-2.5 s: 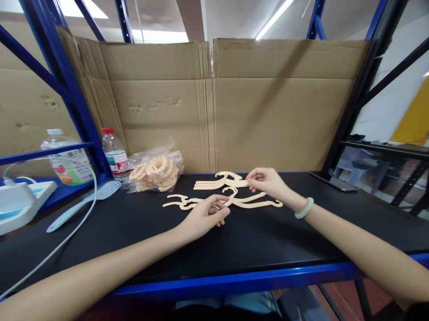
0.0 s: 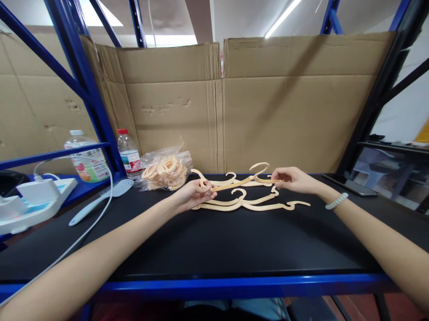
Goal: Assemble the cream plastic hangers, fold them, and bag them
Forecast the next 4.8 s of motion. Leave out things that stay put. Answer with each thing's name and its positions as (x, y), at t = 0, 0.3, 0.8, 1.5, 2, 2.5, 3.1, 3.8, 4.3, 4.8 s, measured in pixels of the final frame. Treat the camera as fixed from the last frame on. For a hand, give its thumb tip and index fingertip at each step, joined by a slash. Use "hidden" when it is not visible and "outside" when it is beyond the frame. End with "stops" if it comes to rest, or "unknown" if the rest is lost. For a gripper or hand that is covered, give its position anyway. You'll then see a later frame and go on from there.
cream plastic folding hanger: (251, 179) (253, 183) (249, 179) (252, 167) (246, 193) (245, 201) (242, 200) (245, 196) stops
small cream hanger end piece: (201, 177) (201, 180) (196, 180) (192, 181) (181, 219) (184, 210) (184, 205) (192, 200) stops
left hand: (214, 189)/(209, 188) (215, 192)/(208, 189) (214, 195)/(206, 189) (219, 195)/(219, 199) (227, 211)/(230, 208) (221, 211)/(225, 212) (217, 211)/(222, 198) (226, 209)/(235, 200) (231, 225)/(245, 228) (232, 226)/(246, 229)
right hand: (273, 185)/(275, 185) (274, 191)/(277, 189) (268, 193)/(272, 196) (264, 182)/(267, 185) (264, 208)/(265, 208) (266, 215)/(265, 214) (254, 210)/(249, 198) (272, 183)/(263, 181) (292, 182)/(283, 180) (288, 183)/(286, 184)

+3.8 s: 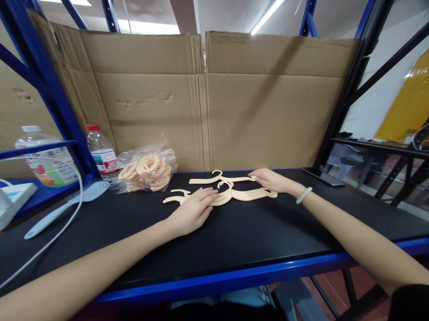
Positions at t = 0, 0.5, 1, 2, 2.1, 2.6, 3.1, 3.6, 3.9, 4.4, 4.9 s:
cream plastic folding hanger: (220, 178) (220, 178) (220, 178) (220, 178) (220, 178) (220, 178) (222, 179) (223, 171) (229, 170) (235, 168) (236, 166)
small cream hanger end piece: (261, 176) (261, 176) (263, 173) (240, 168) (230, 173) (198, 192) (183, 184) (172, 176) (173, 177) (179, 177) (179, 177)
left hand: (211, 208)/(221, 198) (216, 223)/(230, 225) (217, 224)/(231, 225) (223, 220)/(232, 213) (225, 217)/(230, 205) (219, 198)/(215, 202) (207, 184)/(200, 191) (194, 176)/(192, 176) (195, 181)/(191, 181) (198, 184)/(192, 184) (196, 186)/(191, 185)
right hand: (256, 179)/(248, 178) (275, 178)/(267, 176) (271, 179)/(270, 180) (255, 165)/(251, 167) (244, 174)/(242, 173) (232, 184)/(232, 187) (244, 183)/(244, 184) (250, 177)/(250, 177) (258, 174)/(258, 174) stops

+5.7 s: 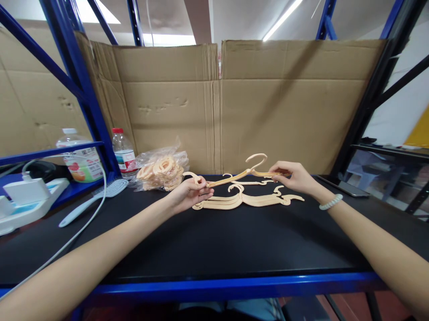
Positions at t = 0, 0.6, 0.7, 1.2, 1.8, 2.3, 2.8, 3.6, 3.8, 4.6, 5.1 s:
cream plastic folding hanger: (249, 171) (243, 169) (242, 168) (242, 157) (243, 185) (242, 207) (243, 204) stops
small cream hanger end piece: (194, 177) (189, 179) (189, 179) (190, 177) (182, 200) hidden hidden (185, 203) stops
small cream hanger end piece: hidden hidden hidden hidden (272, 175) (272, 175) (272, 175) (272, 175) (268, 173) (249, 160) (210, 190)
left hand: (208, 187)/(201, 186) (206, 189)/(198, 186) (205, 188)/(198, 186) (204, 180)/(206, 182) (218, 207)/(217, 204) (216, 212)/(214, 213) (217, 209)/(216, 208) (226, 219)/(227, 221) (230, 224)/(230, 228) (231, 223)/(234, 224) (231, 199)/(229, 197)
right hand: (272, 176)/(270, 176) (270, 180)/(266, 180) (269, 180)/(265, 179) (269, 174)/(265, 174) (275, 201)/(272, 200) (279, 214)/(276, 213) (277, 209)/(277, 207) (275, 174)/(270, 174) (267, 176)/(262, 176) (256, 160)/(257, 159) (227, 201)/(232, 200)

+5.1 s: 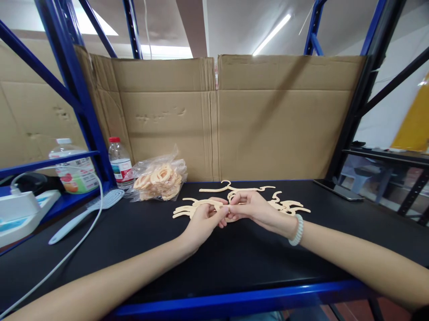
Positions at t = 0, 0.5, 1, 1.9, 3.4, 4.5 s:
cream plastic folding hanger: (229, 187) (229, 188) (236, 170) (251, 178) (243, 173) (244, 215)
small cream hanger end piece: (212, 202) (199, 193) (186, 183) (195, 180) (186, 190) (183, 221)
left hand: (231, 208)/(228, 206) (221, 198)/(217, 198) (208, 188)/(203, 190) (209, 189)/(206, 191) (202, 193)/(201, 191) (229, 234)/(233, 224)
right hand: (228, 211)/(232, 209) (248, 191)/(244, 190) (259, 178)/(256, 177) (266, 188)/(262, 187) (264, 192)/(256, 188) (272, 218)/(265, 215)

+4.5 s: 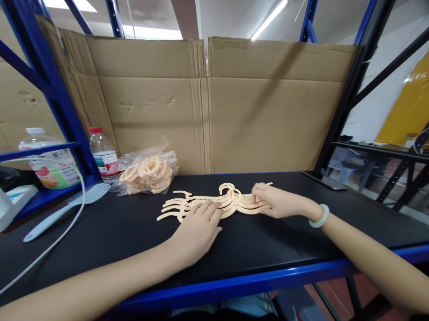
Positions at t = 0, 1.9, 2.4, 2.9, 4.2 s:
cream plastic folding hanger: (235, 207) (231, 189) stops
small cream hanger end piece: (174, 214) (185, 193) stops

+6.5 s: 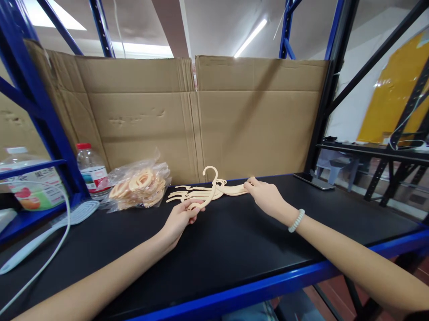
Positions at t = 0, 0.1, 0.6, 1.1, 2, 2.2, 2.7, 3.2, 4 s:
cream plastic folding hanger: (214, 186) (213, 187) (214, 188) (213, 194) (218, 210) (217, 213) (220, 211) (218, 217) (218, 221)
small cream hanger end piece: (190, 208) (191, 210) (192, 214) (188, 217) hidden hidden hidden hidden hidden
left hand: (203, 209)/(204, 203) (202, 208)/(204, 203) (201, 206)/(201, 207) (198, 207)/(197, 208) (214, 203)/(211, 199) (212, 202)/(209, 197) (214, 203)/(211, 197) (217, 205)/(215, 201) (214, 211)/(212, 211)
right hand: (252, 189)/(248, 191) (253, 189)/(248, 189) (249, 187)/(242, 186) (243, 194)/(238, 190) (224, 197)/(222, 198) (223, 204)/(220, 202) (224, 204)/(221, 201) (222, 207)/(218, 206) (221, 210)/(219, 198)

